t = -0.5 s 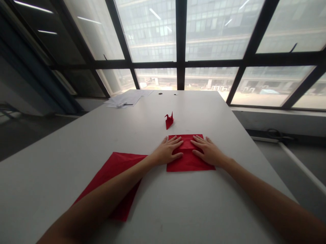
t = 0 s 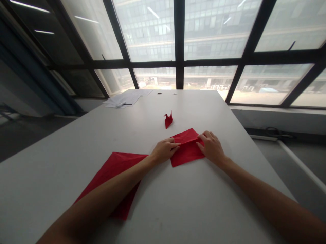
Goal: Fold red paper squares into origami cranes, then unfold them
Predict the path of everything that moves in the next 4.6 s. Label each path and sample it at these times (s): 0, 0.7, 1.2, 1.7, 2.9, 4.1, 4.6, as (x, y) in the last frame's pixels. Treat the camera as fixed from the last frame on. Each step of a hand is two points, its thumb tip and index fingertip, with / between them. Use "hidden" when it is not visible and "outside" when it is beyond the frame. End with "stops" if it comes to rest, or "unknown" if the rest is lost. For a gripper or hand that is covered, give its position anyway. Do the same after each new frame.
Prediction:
left hand: (179, 147)/(182, 145) (176, 146)/(180, 140) (179, 148)/(180, 143) (177, 144)/(178, 144) (178, 146)/(177, 147) (174, 139)/(175, 137) (181, 149)/(181, 138)
right hand: (197, 142)/(197, 140) (196, 147)/(190, 142) (193, 148)/(191, 142) (196, 144)/(193, 145) (196, 140)/(196, 133) (200, 137)/(199, 140) (195, 142)/(193, 143)

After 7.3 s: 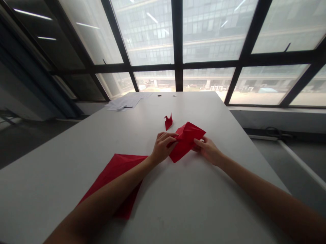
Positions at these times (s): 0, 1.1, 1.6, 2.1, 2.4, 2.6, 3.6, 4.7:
creased red origami paper: (186, 140) (182, 150) (185, 153) (190, 146) (189, 148) (187, 148) (185, 151) (187, 148)
left hand: (178, 142)/(177, 143) (180, 145)/(179, 144) (181, 146)/(180, 136) (183, 145)/(185, 139) (184, 146)/(183, 136) (184, 148)/(182, 134) (188, 157)/(186, 141) (187, 155)/(191, 143)
right hand: (194, 140)/(192, 136) (190, 145)/(185, 142) (188, 149)/(190, 131) (194, 139)/(196, 140) (190, 145)/(192, 135) (192, 142)/(193, 135) (188, 152)/(184, 143) (189, 151)/(186, 141)

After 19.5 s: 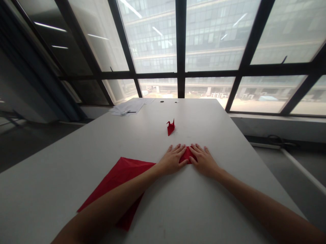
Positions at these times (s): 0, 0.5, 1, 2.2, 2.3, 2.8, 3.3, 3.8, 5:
left hand: (189, 161)/(188, 147) (189, 161)/(188, 147) (186, 159)/(190, 151) (189, 160)/(191, 159) (188, 158)/(190, 157) (186, 158)/(188, 156) (185, 155)/(186, 155) (183, 155)/(189, 149) (185, 157)/(183, 145)

